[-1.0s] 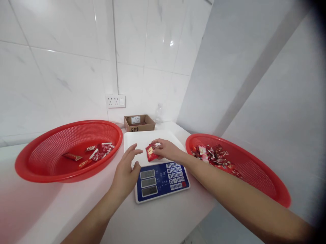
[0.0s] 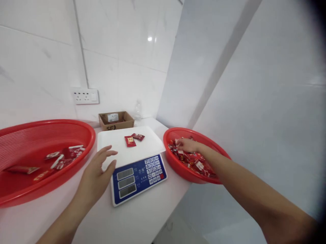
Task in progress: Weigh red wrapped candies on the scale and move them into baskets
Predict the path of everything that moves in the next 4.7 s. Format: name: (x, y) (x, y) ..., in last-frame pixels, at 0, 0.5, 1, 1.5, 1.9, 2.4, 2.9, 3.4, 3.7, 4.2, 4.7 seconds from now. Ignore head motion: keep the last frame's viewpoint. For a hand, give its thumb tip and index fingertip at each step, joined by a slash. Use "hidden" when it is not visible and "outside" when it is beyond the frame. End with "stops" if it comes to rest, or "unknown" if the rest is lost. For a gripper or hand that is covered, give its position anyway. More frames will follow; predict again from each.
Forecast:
orange-red candy packet: hidden hidden hidden (149, 140) (113, 155) (115, 152) (143, 141) (147, 142) stops
red and white patterned candy packet: hidden hidden hidden hidden hidden hidden hidden (130, 156) (141, 143) (143, 142) hidden
small bunch of red wrapped candies: hidden hidden hidden (158, 149) (125, 162) (123, 166) (107, 154) (116, 162) (110, 153) (115, 155) (129, 148)
left hand: (116, 160)/(117, 154) (119, 161)/(119, 155) (118, 161)/(119, 156) (128, 162)/(131, 156) (124, 160)/(124, 152) (124, 164)/(121, 158) (109, 155)/(102, 150) (122, 158)/(123, 156) (107, 152)/(105, 150) (112, 154)/(111, 150) (120, 160)/(117, 150)
right hand: (178, 149)/(175, 146) (185, 164)/(179, 157) (188, 153)/(185, 154) (151, 137)/(152, 136) (115, 153)/(119, 150) (116, 149)/(120, 146) (144, 137)/(143, 136) (123, 163)/(122, 153) (139, 147)/(139, 142) (142, 145)/(138, 142) (133, 147)/(130, 142)

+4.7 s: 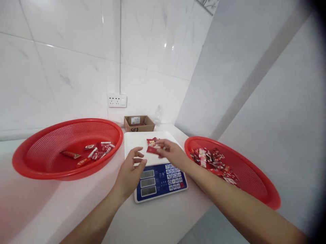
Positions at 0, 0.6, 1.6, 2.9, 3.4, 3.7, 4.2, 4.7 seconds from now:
handful of bright red wrapped candies: hidden hidden hidden hidden (159, 161) (141, 157) (131, 153) (129, 155)
left hand: (147, 159)/(144, 150) (147, 159)/(145, 151) (146, 159)/(146, 152) (147, 156)/(144, 151) (154, 160)/(154, 152) (142, 152)/(142, 144) (127, 147)/(130, 144) (127, 147)/(131, 145)
right hand: (158, 149)/(155, 144) (165, 144)/(160, 144) (158, 146)/(157, 144) (209, 155)/(211, 159) (156, 144)/(156, 151) (138, 145)/(140, 152) (162, 134)/(161, 133) (161, 146)/(158, 145)

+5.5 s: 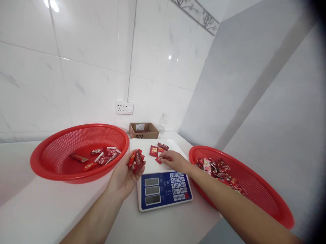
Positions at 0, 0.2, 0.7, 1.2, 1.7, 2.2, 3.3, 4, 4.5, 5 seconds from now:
handful of bright red wrapped candies: (137, 161) (137, 161) (136, 160) (135, 159) (148, 175) (152, 175) (146, 164) (140, 162) (146, 176) (139, 167)
maroon candy packet with lettering: hidden hidden hidden hidden hidden hidden (167, 168) (187, 161) (157, 175) (164, 153)
left hand: (135, 152)/(139, 150) (135, 153)/(139, 150) (134, 153)/(139, 151) (134, 152)/(138, 149) (149, 157)/(153, 158) (153, 160)/(156, 157) (154, 161)/(148, 155) (142, 156)/(140, 150) (156, 163)/(156, 166) (145, 155)/(143, 157)
right hand: (161, 158)/(159, 158) (163, 153)/(160, 152) (166, 150)/(163, 148) (152, 164)/(147, 152) (164, 174)/(160, 163) (156, 178)/(157, 162) (167, 173)/(169, 164) (185, 163)/(188, 160) (158, 173)/(157, 160) (163, 156)/(164, 153)

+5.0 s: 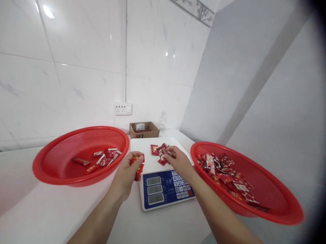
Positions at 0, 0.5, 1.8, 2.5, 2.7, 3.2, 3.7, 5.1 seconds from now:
handful of bright red wrapped candies: (139, 167) (137, 167) (137, 165) (138, 166) (138, 166) (138, 166) (138, 166) (148, 173)
maroon candy packet with lettering: (164, 152) (153, 160) (160, 159) stops
left hand: (145, 156)/(143, 157) (144, 155)/(142, 156) (143, 155)/(142, 154) (144, 155)/(143, 155) (144, 155)/(143, 156) (144, 155)/(143, 156) (144, 155)/(144, 156) (153, 164)/(152, 158)
right hand: (163, 155)/(164, 152) (162, 160)/(160, 158) (180, 159)/(173, 156) (168, 157)/(164, 156) (168, 156)/(165, 155) (164, 156)/(163, 156) (164, 153)/(164, 153) (174, 157)/(173, 152)

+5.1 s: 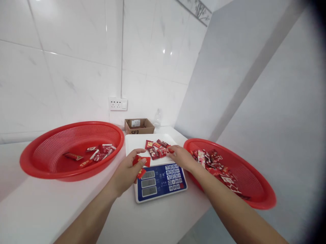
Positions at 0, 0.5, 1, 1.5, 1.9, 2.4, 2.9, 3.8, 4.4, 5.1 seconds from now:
handful of bright red wrapped candies: (142, 166) (143, 166) (142, 167) (142, 165) (141, 164) (140, 165) (149, 175) (198, 174) (216, 172) (169, 192)
red plastic basket: hidden hidden hidden hidden hidden hidden (25, 162) (54, 153) (85, 150) (76, 151)
left hand: (148, 157)/(147, 152) (148, 157)/(147, 152) (149, 158)/(146, 153) (147, 157)/(145, 152) (146, 157)/(145, 152) (144, 160)/(145, 153) (153, 176)/(153, 174) (74, 166)/(73, 161) (112, 159)/(110, 155) (187, 221)/(196, 212)
right hand: (168, 152)/(167, 148) (163, 153)/(161, 147) (164, 143)/(161, 142) (158, 143)/(154, 143) (156, 146)/(149, 142) (154, 151)/(148, 149) (152, 173)/(148, 168) (202, 173)/(197, 169) (217, 172)/(214, 168) (179, 196)/(175, 206)

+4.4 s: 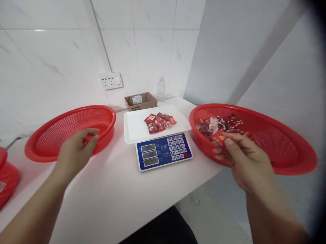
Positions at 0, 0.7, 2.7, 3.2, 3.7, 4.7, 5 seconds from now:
handful of bright red wrapped candies: (221, 138) (162, 162) hidden (176, 177) (177, 177) (178, 179) (178, 180)
small pile of red wrapped candies: (165, 121) (165, 121) (165, 121) (171, 121) (166, 116) (151, 121) (153, 122)
left hand: (100, 138)/(101, 134) (180, 188)/(191, 180) (104, 117)/(98, 112) (179, 124)/(174, 113) (168, 118)/(166, 113) (153, 123)/(152, 121) (154, 124)/(153, 121)
right hand: (222, 139)/(220, 135) (173, 166)/(169, 174) unknown

